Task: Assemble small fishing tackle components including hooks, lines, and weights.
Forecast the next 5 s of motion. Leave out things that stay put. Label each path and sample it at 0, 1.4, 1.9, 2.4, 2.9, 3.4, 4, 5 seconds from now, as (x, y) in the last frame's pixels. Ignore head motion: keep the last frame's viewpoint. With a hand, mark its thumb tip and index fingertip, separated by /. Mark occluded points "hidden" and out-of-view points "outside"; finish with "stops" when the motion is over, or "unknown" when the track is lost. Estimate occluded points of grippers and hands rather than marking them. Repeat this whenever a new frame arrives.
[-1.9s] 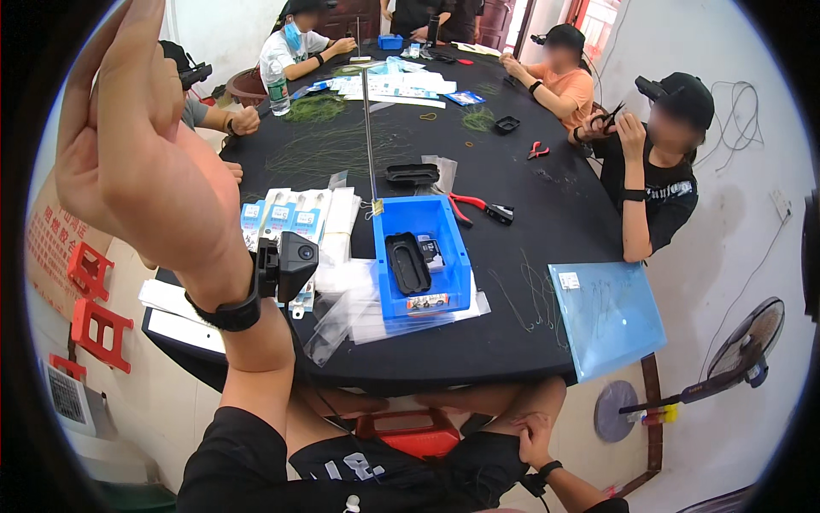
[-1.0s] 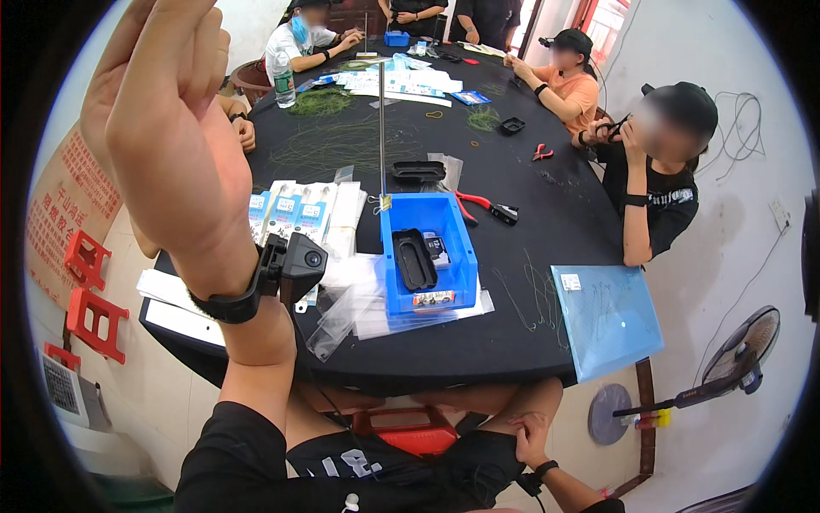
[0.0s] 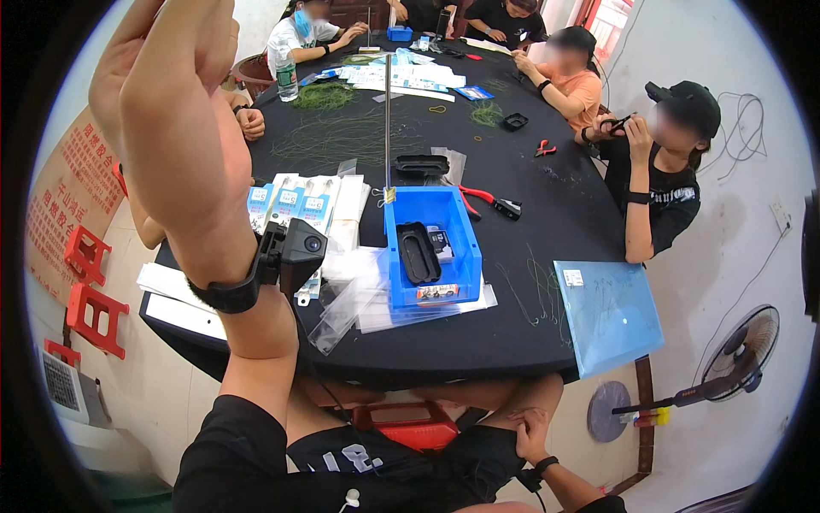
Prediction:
black scissors: (618, 123) (618, 123) (618, 123) (580, 186) (584, 168) (566, 28) (491, 25) (461, 47)
fishing hook with green line: hidden hidden hidden hidden hidden outside outside (413, 15)
right hand: (520, 424)/(515, 422) (589, 311)/(586, 299) (572, 269)/(569, 251) (589, 190)/(586, 167) (595, 179)/(594, 160) (558, 12)/(518, 2) (468, 32)/(424, 3) (436, 117)/(409, 42)

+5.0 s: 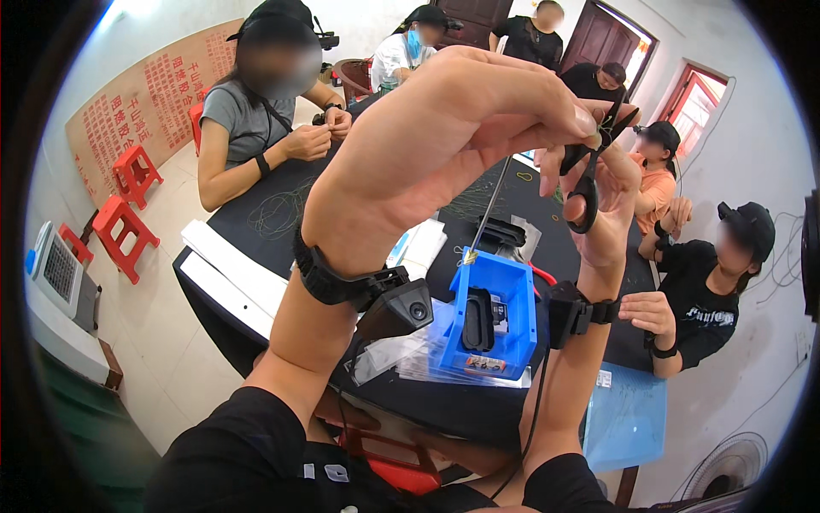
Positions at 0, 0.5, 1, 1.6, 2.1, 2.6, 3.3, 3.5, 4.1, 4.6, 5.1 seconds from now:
black scissors: (597, 151) (591, 155) (584, 153) stops
fishing hook with green line: (601, 133) (601, 135) (593, 129) (590, 126) (588, 124) (585, 120) (585, 117) (584, 117) (585, 115) (587, 105) (583, 113)
left hand: (538, 103)/(575, 123) (534, 93)/(574, 119) (529, 92)/(571, 118) (528, 89)/(566, 115) (530, 87)/(563, 114) (531, 83)/(562, 118) (527, 79)/(557, 109) (528, 78)/(557, 112) (526, 77)/(562, 106) (526, 76)/(566, 97) (522, 79)/(557, 109)
right hand: (566, 222)/(552, 128) (546, 212)/(567, 129) (538, 201)/(561, 126) (539, 200)/(555, 124) (545, 193)/(555, 123) (549, 190)/(553, 128) (540, 209)/(542, 133) (538, 219)/(541, 132) (534, 225)/(541, 133) (538, 199)/(558, 117) (553, 183)/(567, 120)

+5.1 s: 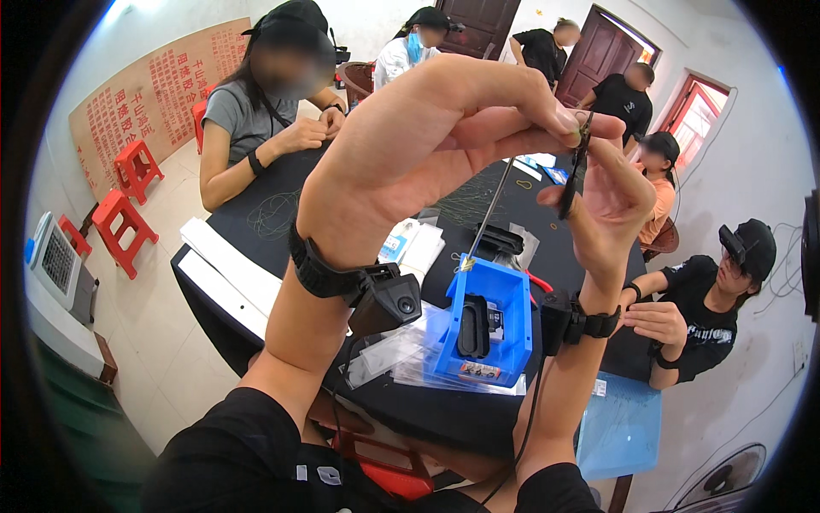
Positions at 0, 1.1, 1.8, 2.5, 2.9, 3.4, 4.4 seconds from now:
black scissors: (578, 159) (569, 153) (565, 149) (567, 155) (567, 155) (565, 153) (592, 156)
fishing hook with green line: (582, 123) (564, 123) (558, 114) (567, 117) (568, 117) stops
left hand: (522, 88)/(557, 118) (510, 86)/(531, 121) (510, 84)/(523, 118) (518, 86)/(531, 115) (522, 87)/(544, 110) (517, 81)/(538, 113) (522, 85)/(553, 113)
right hand: (552, 192)/(567, 129) (565, 184)/(566, 123) (554, 182)/(558, 119) (530, 210)/(551, 133) (525, 216)/(546, 132) (523, 207)/(538, 131) (569, 214)/(552, 141)

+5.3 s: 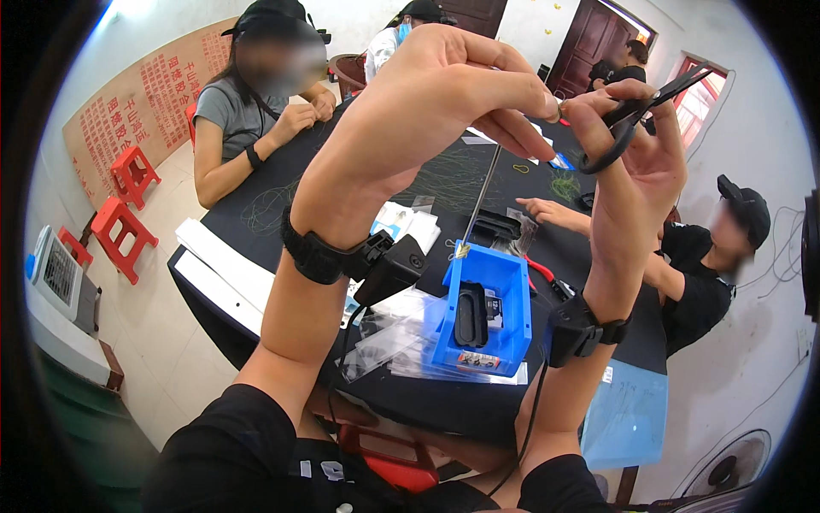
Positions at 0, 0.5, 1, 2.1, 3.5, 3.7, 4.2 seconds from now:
black scissors: (637, 113) (635, 114) (642, 122) (571, 122) (550, 131) stops
fishing hook with green line: (561, 109) (558, 113) (572, 110) (564, 87) (537, 99) stops
left hand: (549, 97)/(550, 113) (551, 109)/(550, 116) (553, 93)/(557, 116) (526, 62)/(535, 99) (501, 76)/(512, 117) (499, 75)/(519, 110) (494, 73)/(511, 103)
right hand: (575, 109)/(605, 82) (570, 112)/(602, 84) (579, 115)/(611, 88) (528, 167)/(541, 100) (532, 160)/(533, 105) (537, 157)/(534, 103) (535, 157)/(528, 107)

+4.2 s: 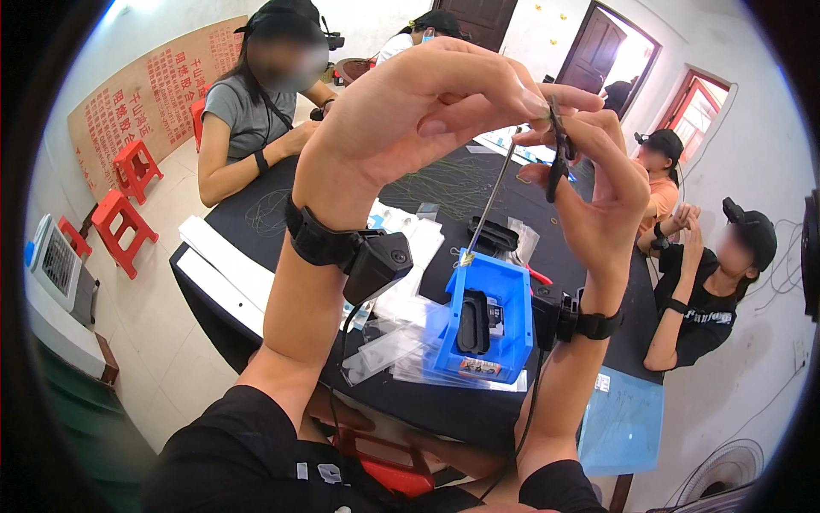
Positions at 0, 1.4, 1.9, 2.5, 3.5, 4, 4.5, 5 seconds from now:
black scissors: (560, 144) (607, 173) (613, 177) (618, 185) (672, 154) (670, 165) (664, 169) (662, 161)
fishing hook with green line: (551, 112) (575, 88) (555, 60) (572, 73) (593, 131) (595, 135) (591, 132) (592, 114)
left hand: (512, 89)/(527, 118) (526, 63)/(544, 103) (522, 40)/(505, 100) (538, 46)/(513, 109) (584, 136)/(581, 135) (581, 142)/(574, 141) (586, 131)/(576, 134) (583, 118)/(577, 117)
right hand: (544, 170)/(539, 121) (698, 220)/(577, 219) (700, 224)/(583, 218) (711, 228)/(593, 232) (606, 143)/(642, 120) (602, 146)/(639, 133) (592, 142)/(635, 129) (598, 138)/(626, 128)

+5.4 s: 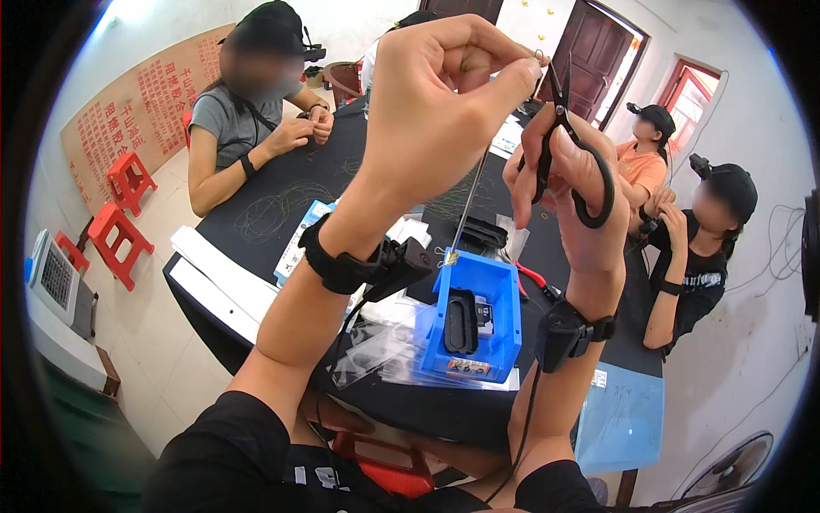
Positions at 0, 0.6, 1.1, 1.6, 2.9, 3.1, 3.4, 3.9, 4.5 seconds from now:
black scissors: (562, 131) (545, 132) (540, 125) (535, 124) (530, 122) (533, 123) (536, 126) (531, 121) (607, 146)
fishing hook with green line: (542, 60) (534, 69) (530, 68) (526, 66) (522, 63) (524, 63) (527, 66) (521, 63) (539, 117)
left hand: (522, 74)/(520, 67) (512, 71)/(530, 79) (520, 71)/(523, 76) (520, 73)/(518, 73) (510, 64)/(517, 72) (508, 62)/(519, 71) (509, 64)/(517, 68) (501, 58)/(515, 65) (538, 108)/(538, 106)
right hand: (549, 132)/(525, 153) (519, 138)/(504, 155) (514, 123)/(501, 151) (507, 116)/(500, 150) (481, 128)/(489, 146) (497, 121)/(491, 146) (513, 114)/(500, 150) (485, 131)/(493, 146) (570, 139)/(585, 127)

